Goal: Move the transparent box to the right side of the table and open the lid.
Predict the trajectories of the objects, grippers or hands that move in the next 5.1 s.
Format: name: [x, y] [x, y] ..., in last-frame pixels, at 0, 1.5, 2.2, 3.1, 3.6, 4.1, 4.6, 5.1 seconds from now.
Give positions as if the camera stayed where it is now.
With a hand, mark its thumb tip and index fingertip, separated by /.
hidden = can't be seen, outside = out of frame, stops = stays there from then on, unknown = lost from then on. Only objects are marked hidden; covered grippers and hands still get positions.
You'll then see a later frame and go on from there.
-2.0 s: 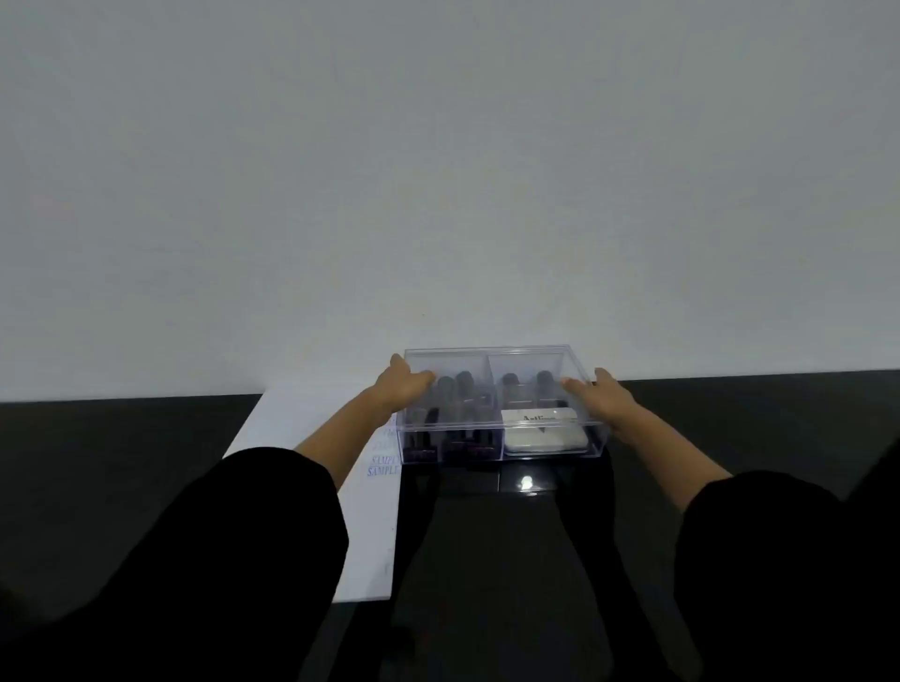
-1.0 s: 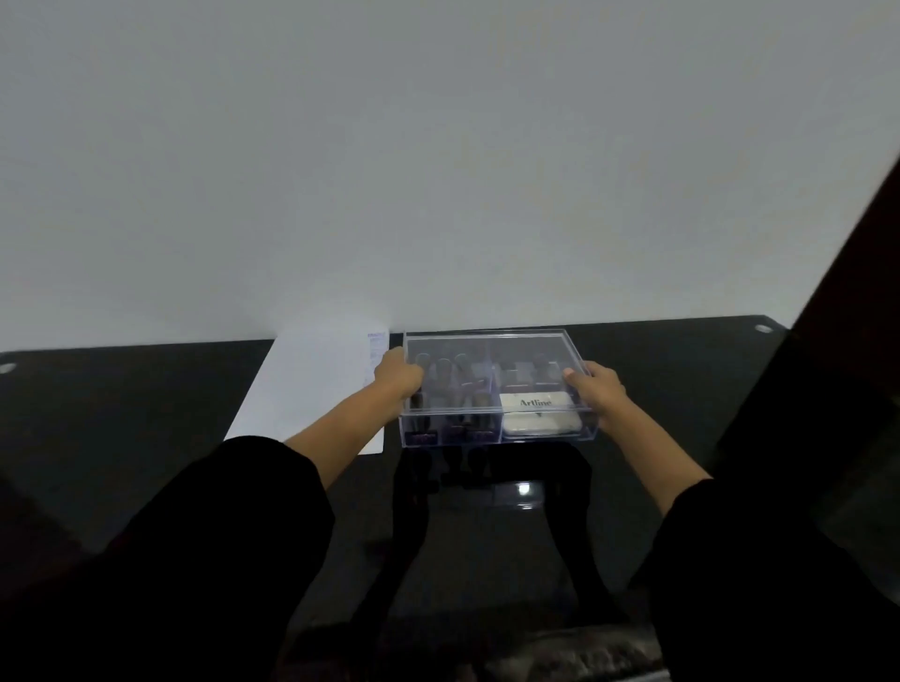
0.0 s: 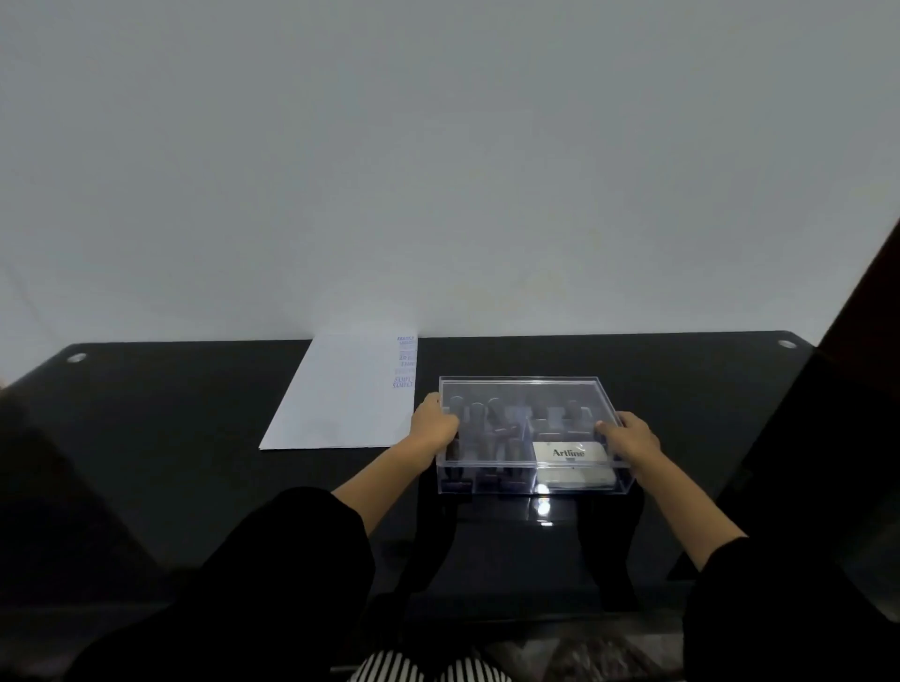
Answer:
white paper with blue stamp marks: [349, 389] [358, 410] [350, 301] [342, 442] [353, 482] [352, 482] [358, 476] [358, 476]
left hand: [456, 417]/[448, 397] [303, 378]/[285, 375] [275, 300]/[270, 281] [239, 434]/[245, 427] [255, 472]/[263, 462] [261, 466]/[258, 450] [421, 392]/[428, 379] [462, 412]/[447, 403]
right hand: [597, 424]/[609, 414] [405, 385]/[413, 375] [397, 303]/[403, 279] [410, 445]/[407, 435] [410, 478]/[410, 469] [399, 461]/[397, 431] [560, 400]/[544, 383] [577, 408]/[599, 389]

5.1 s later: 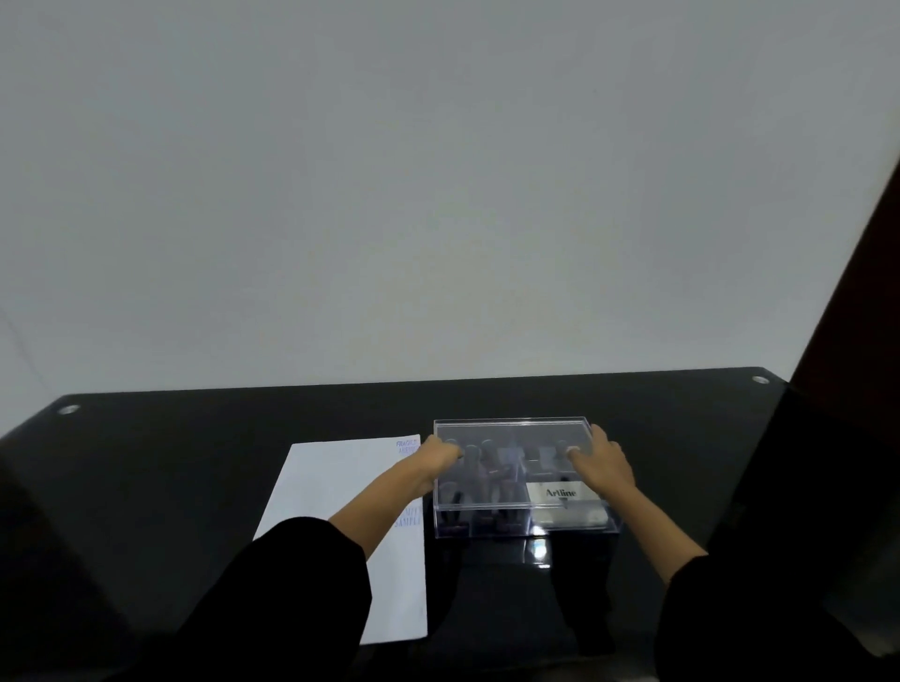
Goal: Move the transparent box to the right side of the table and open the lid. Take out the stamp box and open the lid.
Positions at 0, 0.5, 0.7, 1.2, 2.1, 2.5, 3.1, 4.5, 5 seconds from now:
transparent plastic lid: [517, 461] [521, 452] [525, 448] [525, 443] [494, 389] [490, 404] [492, 414] stops
left hand: [457, 455]/[442, 446] [473, 445]/[448, 434] [467, 437]/[446, 433] [478, 423]/[444, 418] [445, 368]/[447, 370] [448, 384]/[440, 384] [455, 393]/[437, 399] [540, 495]/[545, 481] [536, 496]/[541, 475]
right hand: [567, 448]/[586, 429] [575, 420]/[592, 398] [577, 410]/[598, 385] [598, 429]/[599, 414] [546, 380]/[542, 385] [533, 387]/[539, 379] [524, 396]/[540, 388] [584, 486]/[587, 484] [568, 487]/[573, 478]

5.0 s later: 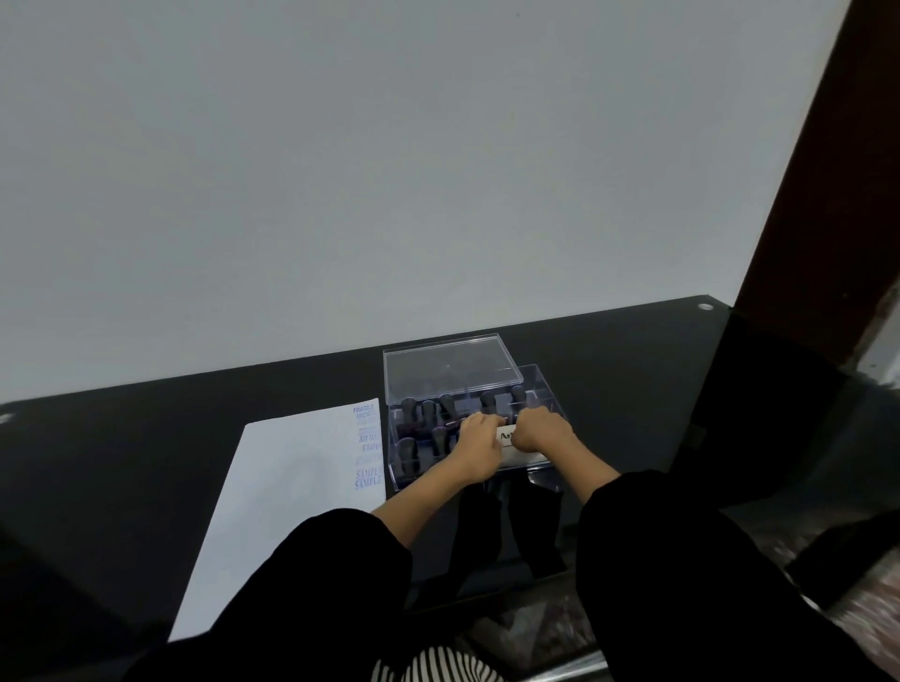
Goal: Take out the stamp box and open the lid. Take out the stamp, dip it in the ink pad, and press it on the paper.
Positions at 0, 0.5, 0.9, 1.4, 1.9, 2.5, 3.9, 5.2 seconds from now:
Artline ink pad case: [515, 444] [513, 435] [515, 420] [518, 420] [513, 505] [514, 516] [498, 505] [498, 505]
black rubber stamp with blue top: [519, 398] [519, 398] [519, 398] [519, 398] [519, 398] [519, 398] [519, 398] [513, 372]
left hand: [491, 440]/[496, 420] [494, 440]/[497, 413] [513, 445]/[493, 414] [514, 466]/[505, 392] [506, 555]/[503, 477] [511, 548]/[502, 489] [447, 435]/[445, 436] [463, 391]/[467, 369]
right hand: [520, 428]/[526, 419] [525, 419]/[529, 405] [534, 406]/[522, 388] [540, 410]/[532, 392] [525, 501]/[526, 478] [511, 514]/[525, 481] [545, 404]/[550, 429] [505, 361]/[507, 346]

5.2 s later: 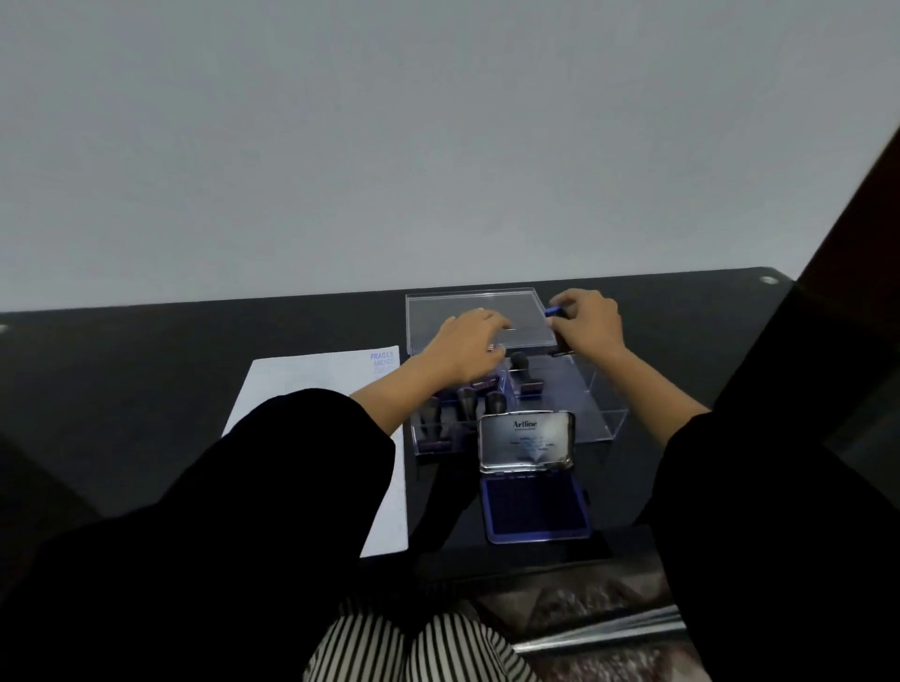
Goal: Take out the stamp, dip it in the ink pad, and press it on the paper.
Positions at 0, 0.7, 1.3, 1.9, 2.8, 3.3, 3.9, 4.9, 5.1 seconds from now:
black rubber stamp with blue top: [558, 330] [569, 444] [544, 486] [535, 506] [530, 505] [528, 490] [525, 495] [524, 493] [531, 509]
left hand: [501, 346]/[505, 322] [475, 437]/[489, 429] [503, 553]/[469, 466] [511, 544]/[479, 466] stops
right hand: [551, 317]/[554, 300] [544, 436]/[549, 425] [525, 479]/[525, 466] [530, 505]/[539, 510] [524, 523]/[533, 520] [521, 469]/[531, 470] [521, 477]/[527, 472] [522, 472]/[528, 474] [528, 513]/[530, 500]

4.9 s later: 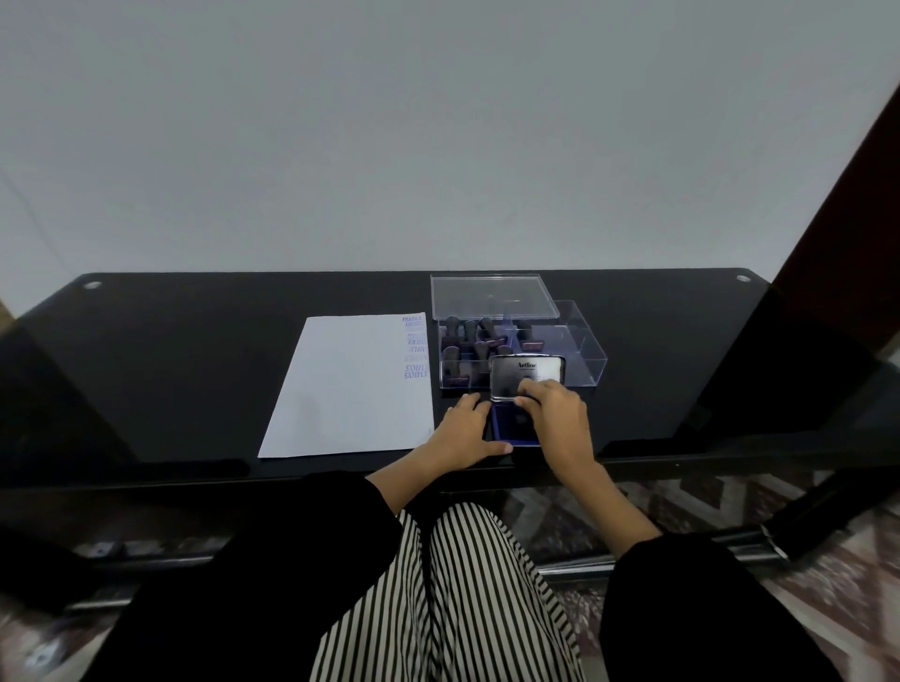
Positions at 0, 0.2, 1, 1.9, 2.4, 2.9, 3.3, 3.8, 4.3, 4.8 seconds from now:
black rubber stamp with blue top: [523, 412] [528, 422] [495, 349] [413, 361] [415, 364] stops
left hand: [512, 446]/[489, 398] [512, 445]/[491, 397] [414, 335]/[426, 329] [386, 375]/[388, 355] stops
right hand: [522, 393]/[527, 397] [526, 422]/[528, 413] [481, 332]/[483, 331] [406, 344]/[404, 343] [404, 349]/[407, 348] [404, 350]/[405, 349] [402, 351]/[406, 349] [401, 349]/[407, 347] [404, 345]/[408, 347] [407, 356]/[414, 359]

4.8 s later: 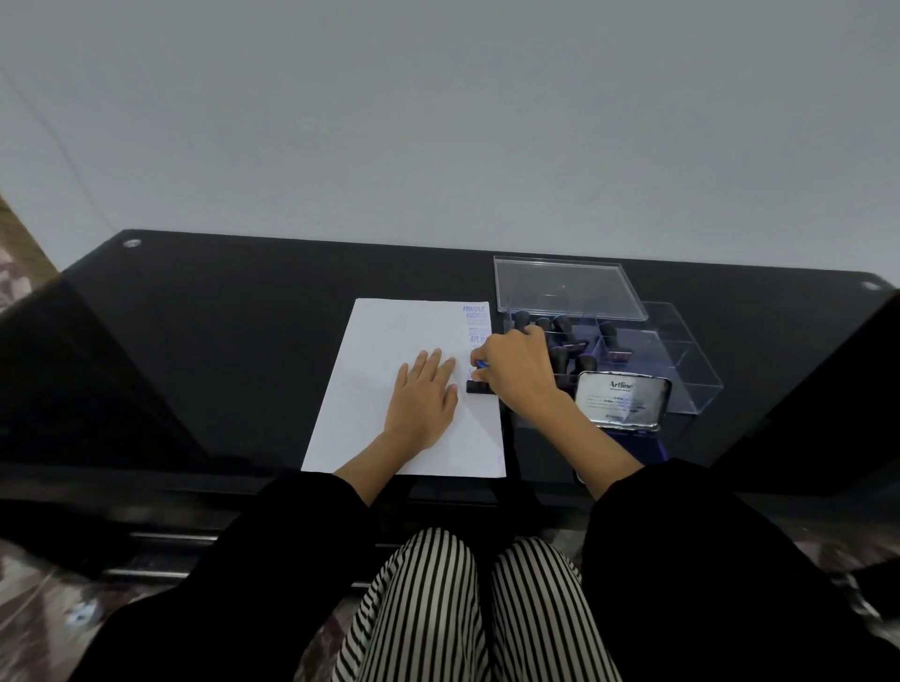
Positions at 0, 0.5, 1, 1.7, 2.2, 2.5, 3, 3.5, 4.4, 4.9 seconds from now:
black rubber stamp with blue top: [482, 377] [483, 377] [483, 370] [498, 344] [628, 292] [667, 293] [649, 330] [637, 341] [648, 340] [656, 339]
black rubber stamp with blue top: [613, 342] [613, 342] [613, 342] [613, 342] [613, 342] [613, 342] hidden hidden [614, 332] [640, 299]
left hand: [452, 380]/[448, 351] [452, 380]/[449, 351] [451, 380]/[448, 350] [452, 379]/[448, 353] [543, 304]/[553, 289] [610, 297]/[617, 279] [621, 322]/[618, 297] [621, 321]/[617, 297] [607, 311]/[605, 286] [589, 290]/[592, 263]
right hand: [475, 360]/[481, 362] [474, 360]/[479, 359] [472, 349]/[478, 350] [492, 323]/[489, 316] [618, 284]/[630, 264] [662, 279]/[669, 262] [642, 318]/[645, 311] [642, 326]/[644, 317] [598, 326]/[610, 326] [620, 286]/[630, 276]

